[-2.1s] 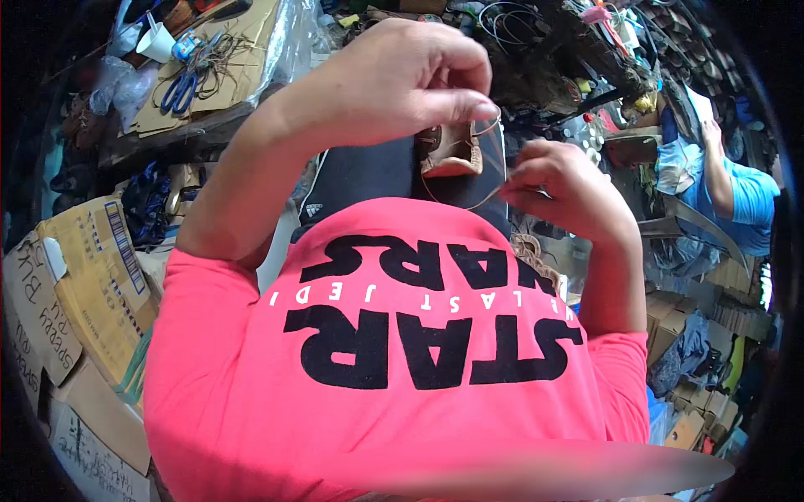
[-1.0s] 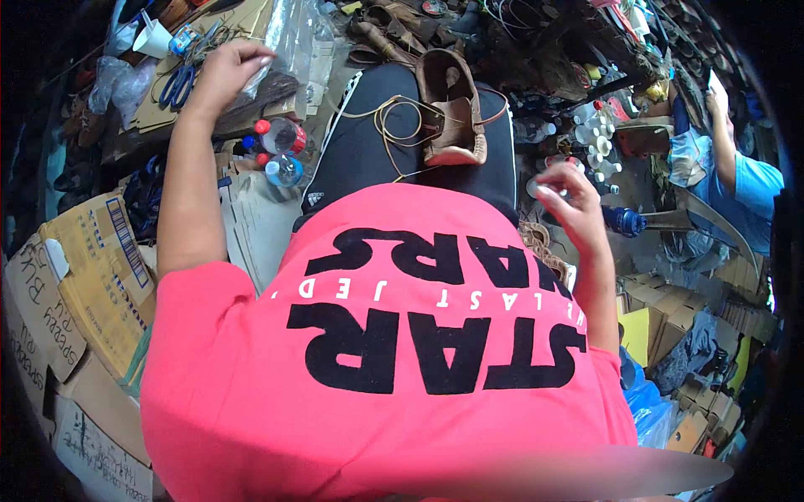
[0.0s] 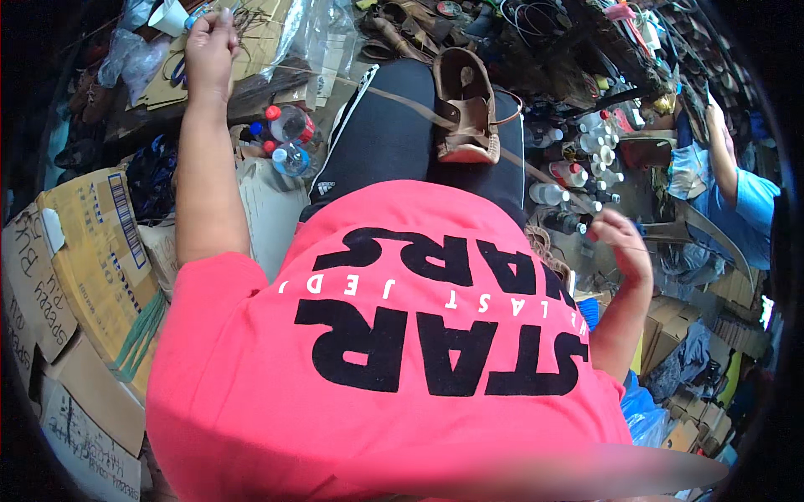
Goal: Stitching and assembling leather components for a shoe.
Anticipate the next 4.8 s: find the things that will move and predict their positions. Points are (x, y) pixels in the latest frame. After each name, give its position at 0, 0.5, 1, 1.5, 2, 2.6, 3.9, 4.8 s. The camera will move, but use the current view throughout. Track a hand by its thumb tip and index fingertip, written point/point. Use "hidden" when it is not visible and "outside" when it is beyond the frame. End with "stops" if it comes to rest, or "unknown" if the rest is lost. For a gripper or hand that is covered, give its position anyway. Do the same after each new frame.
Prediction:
brown leather shoe: (466, 109) (466, 109) (466, 108) (463, 109) (479, 87) (479, 87) (479, 87) (457, 126)
tan stitching thread with needles: (396, 99) (434, 140) (489, 112) (516, 148) (548, 147) (531, 187) (438, 82) (362, 112)
left hand: (234, 16)/(244, 20) (413, 159)/(407, 143) (441, 35)/(428, 67) (434, 44)/(422, 65) (478, 210)/(468, 195) (528, 166)/(543, 150) outside (234, 88)/(214, 100)
right hand: (595, 225)/(593, 233) (510, 192)/(518, 182) (571, 87)/(565, 117) (579, 141)/(578, 169) (597, 199)/(577, 171) (586, 164)/(555, 154) (538, 242)/(535, 251) (494, 137)/(487, 140)

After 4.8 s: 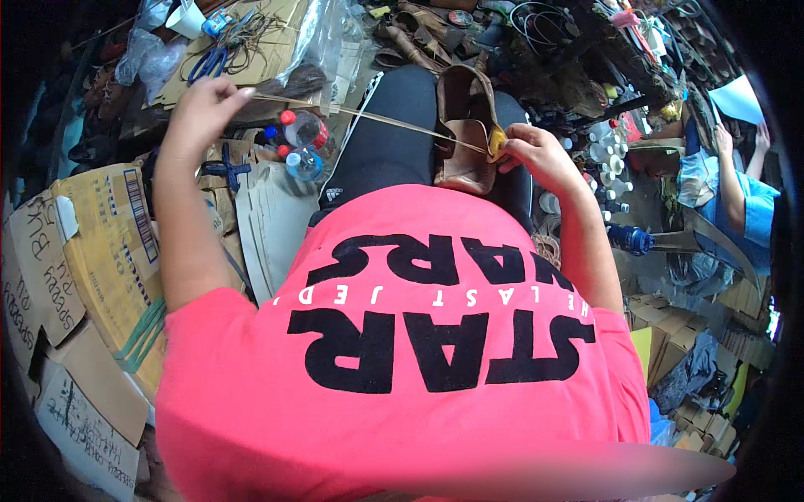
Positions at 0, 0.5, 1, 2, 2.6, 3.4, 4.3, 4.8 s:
brown leather shoe: (466, 132) (464, 125) (459, 129) (459, 116) (460, 116) (466, 122) stops
tan stitching thread with needles: (374, 118) (395, 104) (397, 136) stops
blue-handled scissors: (211, 56) (211, 56) (227, 37) (205, 60) (207, 68) stops
left hand: (251, 91)/(230, 102) (464, 161)/(457, 148) (224, 58)/(214, 62) (199, 82)/(193, 75) (215, 42)/(216, 34) (206, 50)/(203, 42) (198, 46)/(201, 38) (174, 77)/(175, 67)
right hand: (503, 144)/(497, 148) (515, 142)/(507, 148) (508, 136)/(506, 149) (506, 112)/(509, 130) (501, 112)/(512, 133) (484, 115)/(487, 137) stops

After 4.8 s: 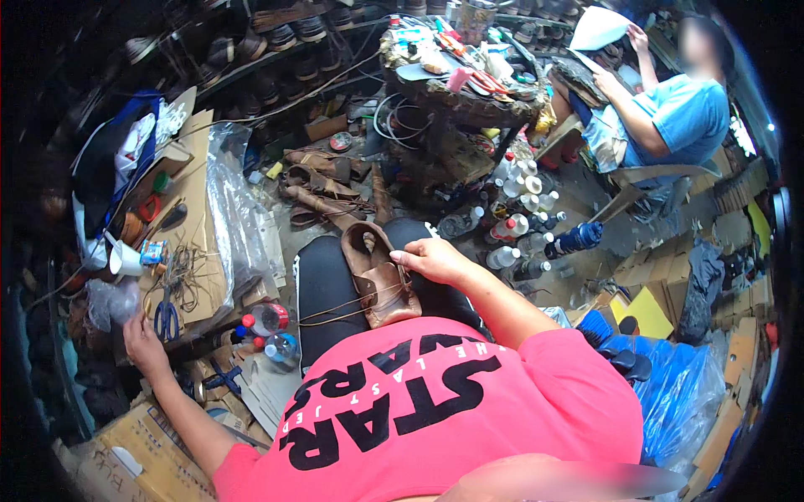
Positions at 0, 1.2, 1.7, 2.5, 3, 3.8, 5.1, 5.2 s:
tan stitching thread with needles: (334, 312) (334, 312) (334, 312) (334, 312) (334, 312) (334, 312) (352, 295) (359, 293)
blue-handled scissors: (167, 310) (167, 310) (165, 310) (158, 305) (119, 343) (280, 216) (401, 249) (423, 266)
left hand: (143, 320)/(139, 310) (195, 265)/(192, 249) (168, 332)/(151, 330) (152, 325)/(145, 313) (99, 355)/(97, 344) (251, 230)/(271, 204) (320, 301)/(310, 290) (344, 299)/(333, 279)
right hand: (392, 256)/(405, 265) (395, 257)/(407, 266) (391, 255)/(403, 266) (392, 256)/(403, 265) (397, 252)/(406, 257) (353, 225)/(342, 210) (405, 274)/(417, 254) (425, 288)/(430, 267)

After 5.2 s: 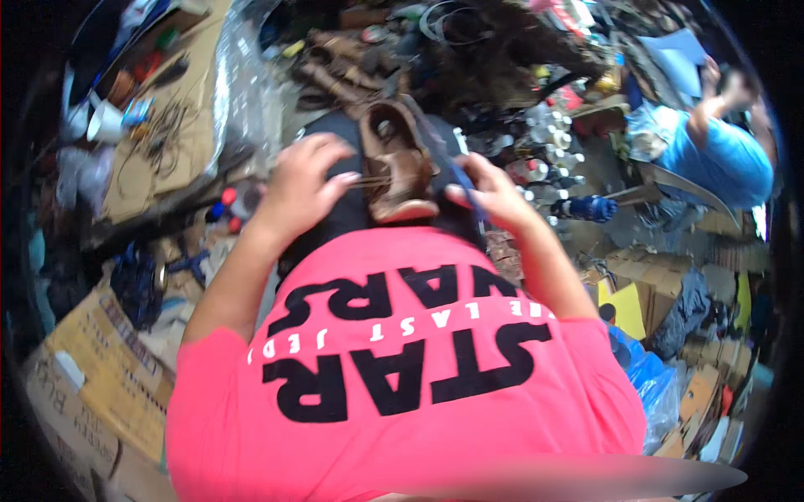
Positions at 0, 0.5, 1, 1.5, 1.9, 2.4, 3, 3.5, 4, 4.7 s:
tan stitching thread with needles: (368, 181) (303, 188) (309, 187) (309, 188) (307, 189) (298, 192) hidden hidden hidden hidden
blue-handled scissors: (450, 169) (477, 222) (461, 213) (460, 214) (458, 214) (473, 199) (266, 159) (146, 150) (147, 142) (147, 142)
left hand: (349, 183)/(344, 157) (397, 187)/(397, 181) (404, 196)/(401, 191) (403, 197)/(398, 197) (409, 203)/(399, 200) (394, 203)/(393, 197) (245, 142)/(250, 133) (129, 149)/(136, 143) (106, 155)/(113, 150) (389, 119)/(389, 121)
right hand: (445, 193)/(452, 175) (484, 233)/(479, 237) (462, 226)/(461, 226) (459, 229)/(466, 231) (455, 229)/(464, 229) (474, 227)/(468, 212) (375, 186)/(343, 174) (379, 198)/(360, 194) (375, 198)/(357, 201) (409, 111)/(382, 87)

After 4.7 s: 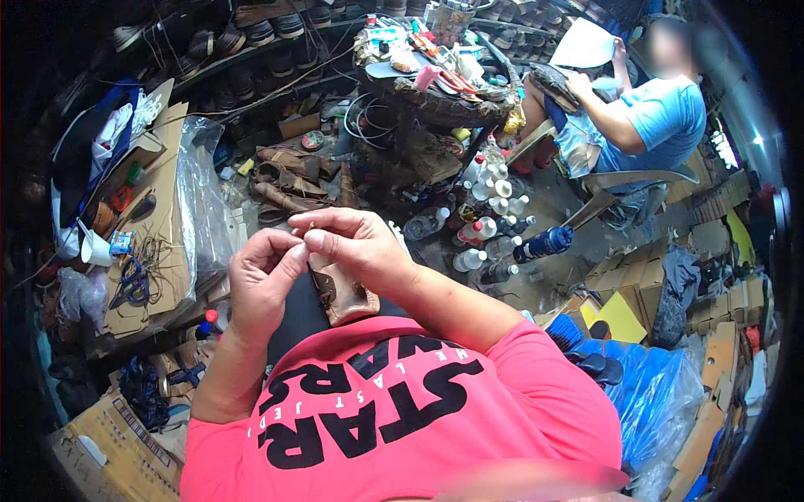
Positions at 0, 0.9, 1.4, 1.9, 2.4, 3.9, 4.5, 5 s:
tan stitching thread with needles: hidden (321, 244) (319, 267) (308, 257) (308, 246) (321, 267) (319, 266) (323, 260)
left hand: (300, 248)/(301, 248) (315, 249)/(314, 238) (320, 264)/(319, 250) (302, 240)/(294, 239) (302, 239)/(296, 245) (316, 253)/(316, 250) (317, 257)/(314, 255) (316, 251)/(315, 245)
right hand: (309, 240)/(291, 221) (326, 225)/(320, 226) (326, 260)/(338, 242) (324, 248)/(315, 247) (314, 247)/(303, 233) (326, 250)/(325, 253) (327, 254)/(326, 259) (330, 246)/(325, 252)

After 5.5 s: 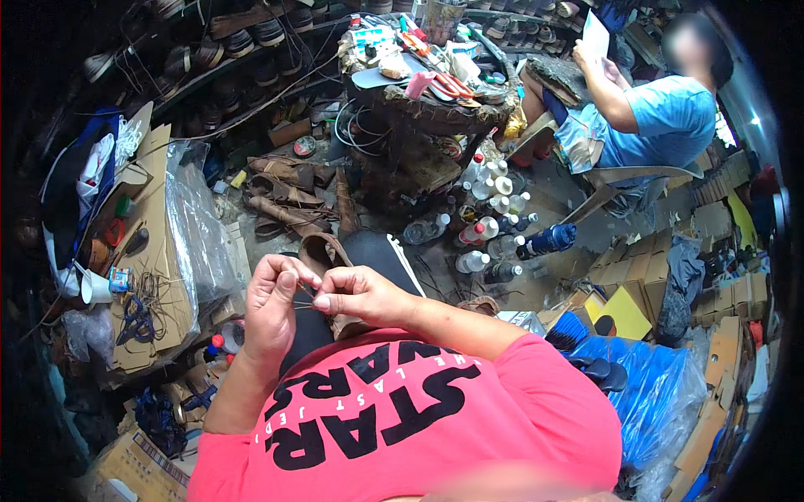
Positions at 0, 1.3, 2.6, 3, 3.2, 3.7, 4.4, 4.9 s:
tan stitching thread with needles: (305, 299) (348, 218) (365, 214) (367, 218) (368, 217) (372, 216) (378, 219) (479, 247)
left hand: (283, 269)/(291, 273) (141, 252)/(145, 244) (178, 242)/(182, 238) (178, 242)/(184, 239) (178, 241)/(184, 238) (182, 238)/(186, 234) (193, 236)/(198, 231) (261, 212)/(267, 208)
right hand: (317, 304)/(319, 308) (535, 202)/(526, 193) (555, 191)/(545, 180) (546, 193)/(538, 180) (550, 191)/(543, 177) (551, 189)/(543, 174) (557, 193)/(550, 185) (735, 206)/(734, 203)

